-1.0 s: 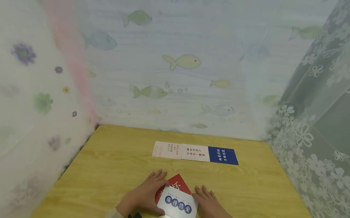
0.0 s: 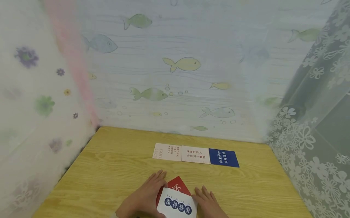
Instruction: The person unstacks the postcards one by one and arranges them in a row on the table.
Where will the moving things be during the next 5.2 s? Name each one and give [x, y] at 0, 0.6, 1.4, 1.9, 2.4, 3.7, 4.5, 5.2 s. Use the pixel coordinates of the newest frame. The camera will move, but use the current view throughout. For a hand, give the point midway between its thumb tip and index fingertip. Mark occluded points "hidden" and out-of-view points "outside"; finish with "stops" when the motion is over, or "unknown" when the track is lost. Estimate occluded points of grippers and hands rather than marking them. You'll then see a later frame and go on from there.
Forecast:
white postcard with blue circles: [177, 205] [175, 198] [163, 182] [154, 170] [145, 153] [140, 149] stops
left hand: [167, 203] [161, 194] [148, 180] [139, 169] [132, 153] [128, 148] [128, 147] [133, 158]
right hand: [188, 208] [186, 201] [179, 185] [170, 170] [158, 154] [151, 150] [151, 150] [164, 164]

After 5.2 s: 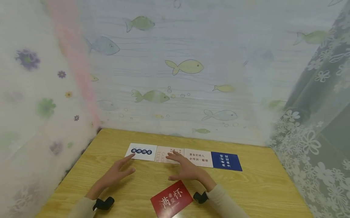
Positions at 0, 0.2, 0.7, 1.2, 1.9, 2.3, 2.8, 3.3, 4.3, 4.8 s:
red postcard with white characters: [172, 199] [172, 199] [172, 200] [176, 206] [178, 212] [177, 213] [177, 211] [175, 207] [167, 192] [161, 189]
left hand: [134, 161] [142, 173] [155, 202] [157, 206] [161, 209] [161, 211] [160, 210] [157, 206] [149, 193] [144, 188]
right hand: [166, 168] [174, 183] [181, 193] [185, 203] [184, 210] [184, 211] [185, 208] [184, 205] [181, 191] [177, 188]

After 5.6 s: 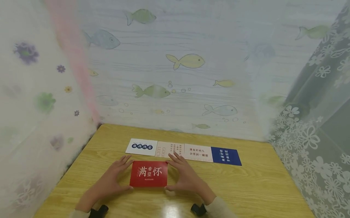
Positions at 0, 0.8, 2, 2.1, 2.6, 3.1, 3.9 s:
red postcard with white characters: [149, 174] [135, 159] [117, 144] stops
left hand: [133, 173] [119, 159] [102, 142] stops
right hand: [163, 173] [147, 158] [127, 145] stops

